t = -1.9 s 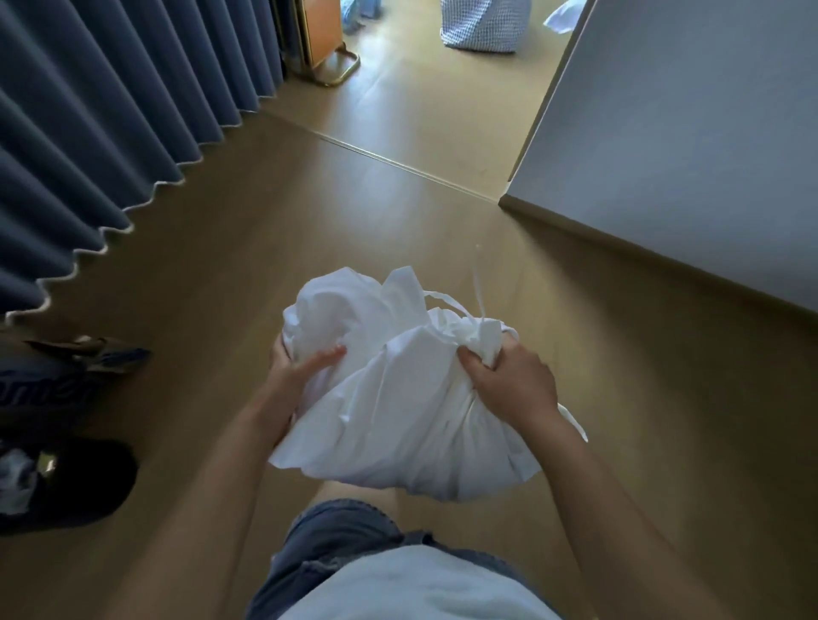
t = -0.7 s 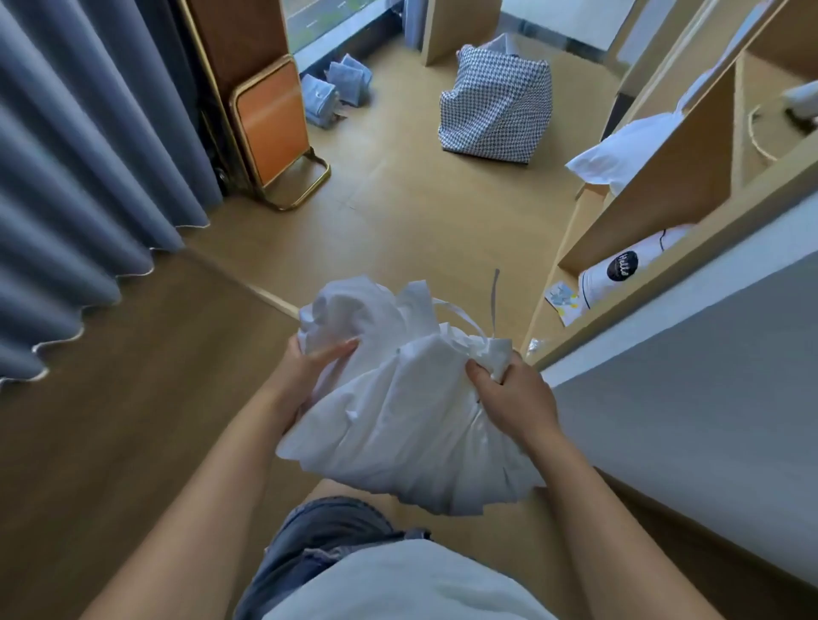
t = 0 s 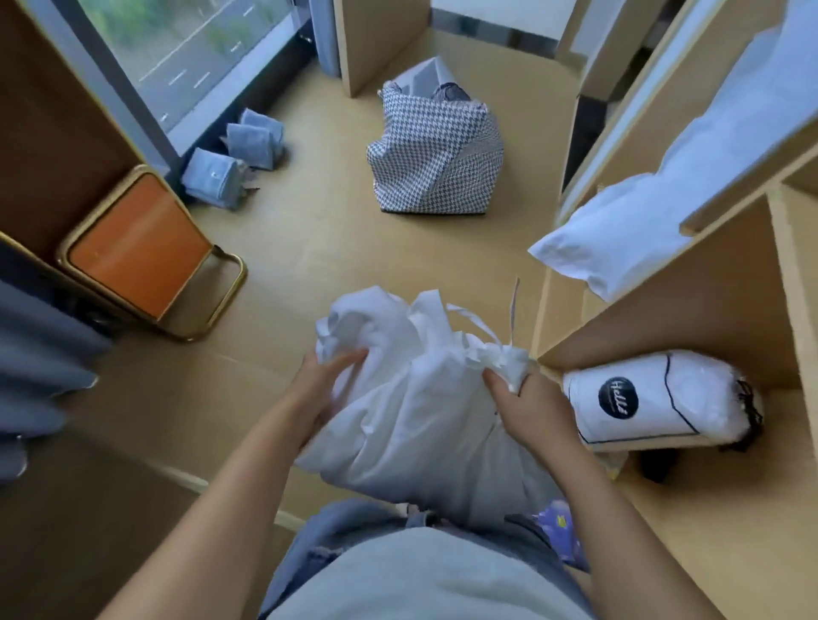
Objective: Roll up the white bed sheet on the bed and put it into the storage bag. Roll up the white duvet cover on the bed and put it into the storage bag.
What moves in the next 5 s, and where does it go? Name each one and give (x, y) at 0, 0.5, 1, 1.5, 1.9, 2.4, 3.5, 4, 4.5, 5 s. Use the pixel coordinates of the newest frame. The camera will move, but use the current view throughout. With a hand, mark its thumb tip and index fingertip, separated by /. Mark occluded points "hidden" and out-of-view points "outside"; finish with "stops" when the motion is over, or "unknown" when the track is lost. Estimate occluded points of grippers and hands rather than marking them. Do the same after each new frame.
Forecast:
bundled white bed sheet: (419, 409) (450, 164) (456, 21) (460, 4) (434, 62) (419, 93) (417, 46) hidden hidden hidden
houndstooth storage bag: (436, 147) (436, 147) (436, 147) (436, 147) (441, 147) (449, 132) (430, 34) (444, 5) (444, 5) hidden
left hand: (368, 340)/(348, 337) (447, 101)/(444, 139) outside/(439, 1) outside/(444, 3) (398, 90)/(379, 96) (394, 89)/(396, 90) (417, 57)/(432, 61) (458, 59)/(463, 71) (452, 174)/(457, 192) (494, 352)/(496, 370)
right hand: (488, 366)/(502, 373) (472, 127)/(476, 138) (486, 6)/(489, 12) outside/(485, 5) (449, 65)/(456, 74) (414, 102)/(417, 105) (421, 68)/(424, 77) (457, 71)/(453, 81) (438, 171)/(431, 183) (449, 368)/(444, 372)

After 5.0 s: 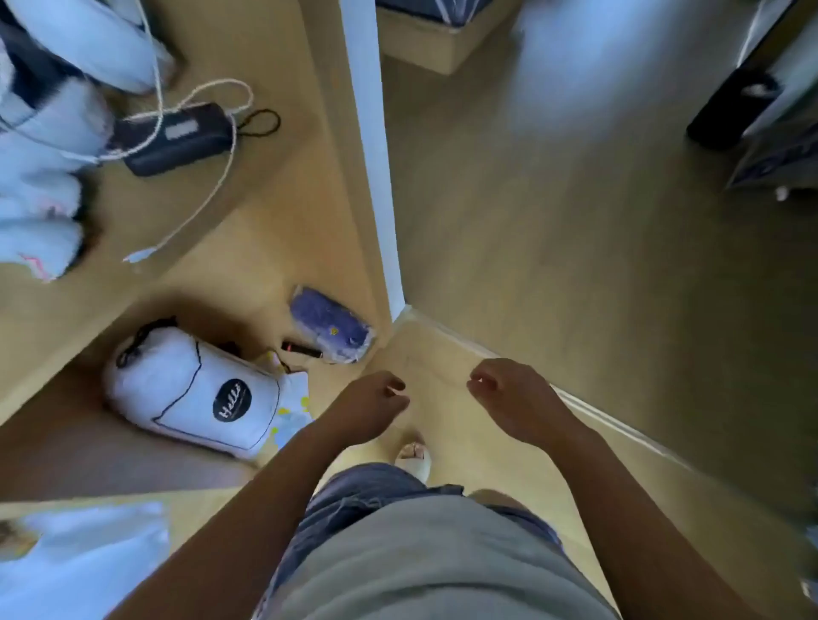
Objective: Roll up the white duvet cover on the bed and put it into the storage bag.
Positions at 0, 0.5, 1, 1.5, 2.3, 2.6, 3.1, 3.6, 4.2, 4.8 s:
left hand: (405, 399)/(403, 389) (501, 229)/(498, 232) (526, 79)/(521, 88) outside outside outside outside outside outside outside
right hand: (468, 378)/(469, 384) (540, 218)/(540, 229) (559, 64)/(561, 75) outside outside outside outside outside outside outside

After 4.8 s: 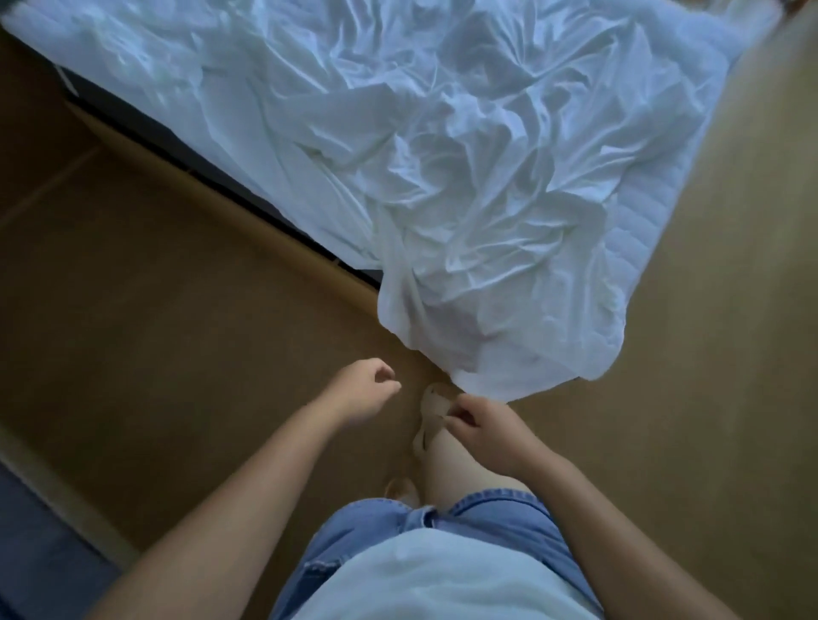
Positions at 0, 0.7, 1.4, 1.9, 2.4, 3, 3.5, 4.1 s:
white duvet cover: (460, 160) (419, 167) (393, 56) outside outside (355, 45) outside outside
left hand: (397, 379)/(394, 374) (396, 224)/(376, 226) (384, 92)/(393, 86) outside/(332, 20) (313, 22)/(325, 12) (303, 54)/(298, 53) (425, 80)/outside outside
right hand: (443, 418)/(454, 432) (417, 224)/(413, 231) (407, 102)/(399, 112) (342, 2)/outside outside/(307, 1) (415, 126)/(448, 102) outside outside/(452, 4)

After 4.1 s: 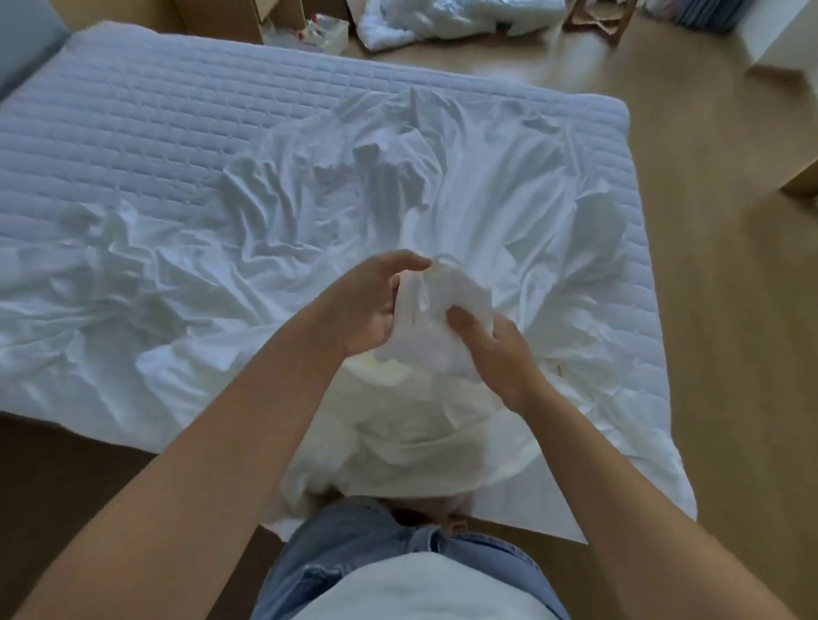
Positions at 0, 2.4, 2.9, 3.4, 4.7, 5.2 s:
white duvet cover: (396, 300) (458, 285) (468, 304) (449, 311) (405, 323) (382, 316)
left hand: (446, 270)/(453, 283) (513, 389)/(553, 242) (463, 302)/(476, 307) (474, 417)/(502, 294) (410, 378)/(417, 319) (401, 331)/(403, 320)
right hand: (447, 304)/(444, 306) (530, 284)/(526, 292) (466, 413)/(511, 267) (491, 309)/(479, 314) (415, 367)/(442, 289) (396, 366)/(406, 293)

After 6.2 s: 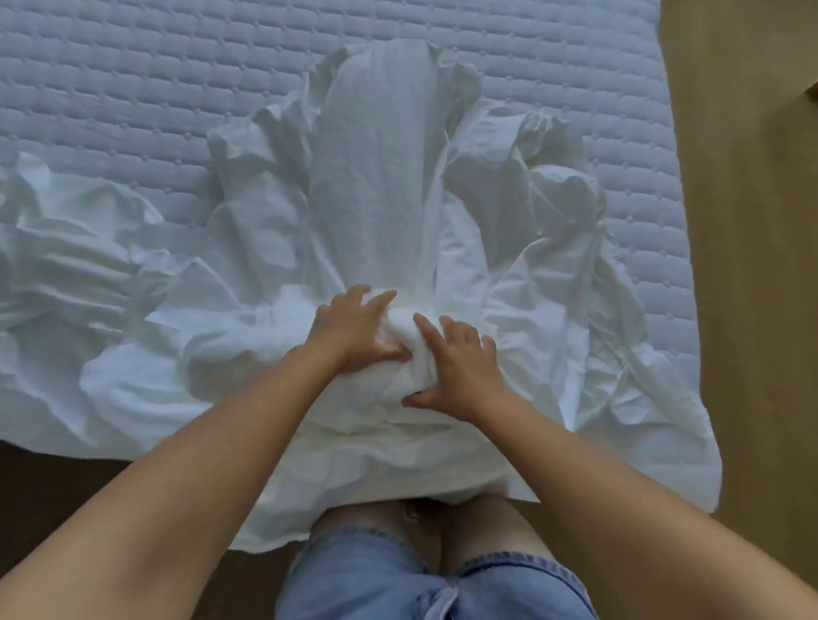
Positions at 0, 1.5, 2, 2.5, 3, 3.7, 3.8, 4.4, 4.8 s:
white duvet cover: (403, 307) (367, 281) (354, 264) (370, 205) (377, 163) (395, 135) (398, 130) (395, 103) (400, 111)
left hand: (407, 349)/(395, 291) (375, 362)/(397, 373) (346, 305)/(354, 268) (371, 200)/(358, 174) (383, 192)/(382, 151) (401, 171)/(390, 112) (401, 158)/(391, 105) (397, 114)/(388, 85) (404, 107)/(379, 84)
right hand: (402, 398)/(418, 310) (382, 251)/(393, 233) (365, 255)/(384, 204) (369, 213)/(384, 184) (372, 150)/(391, 122) (397, 110)/(410, 110) (407, 98)/(421, 101) (396, 112)/(408, 84) (400, 96)/(417, 99)

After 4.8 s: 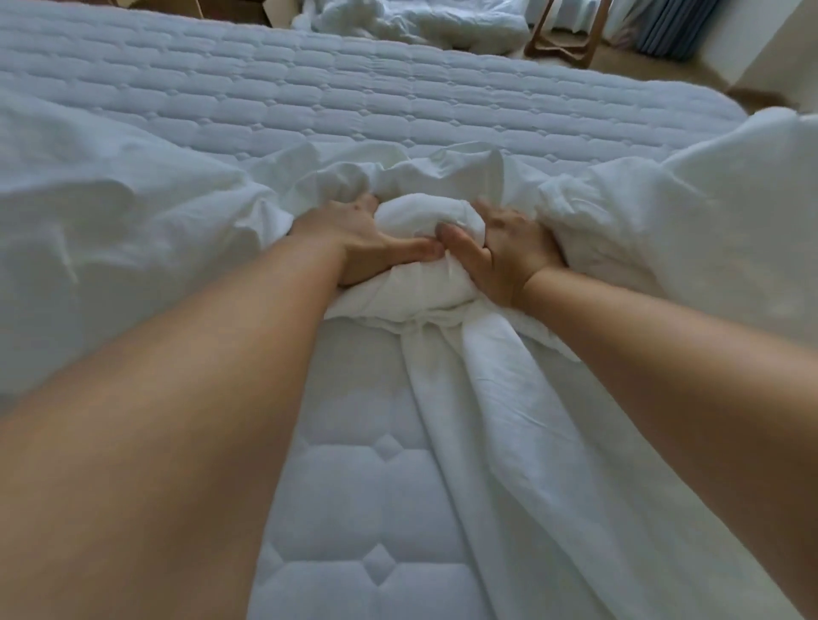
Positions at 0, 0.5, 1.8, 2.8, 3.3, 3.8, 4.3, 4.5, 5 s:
white duvet cover: (428, 249) (433, 350) (421, 555) outside outside hidden hidden hidden hidden
left hand: (443, 242)/(377, 199) (473, 359)/(378, 344) outside/(399, 507) outside outside/(217, 552) unknown
right hand: (438, 221)/(458, 226) (435, 280)/(454, 299) (436, 570)/(424, 401) outside outside/(159, 555) unknown

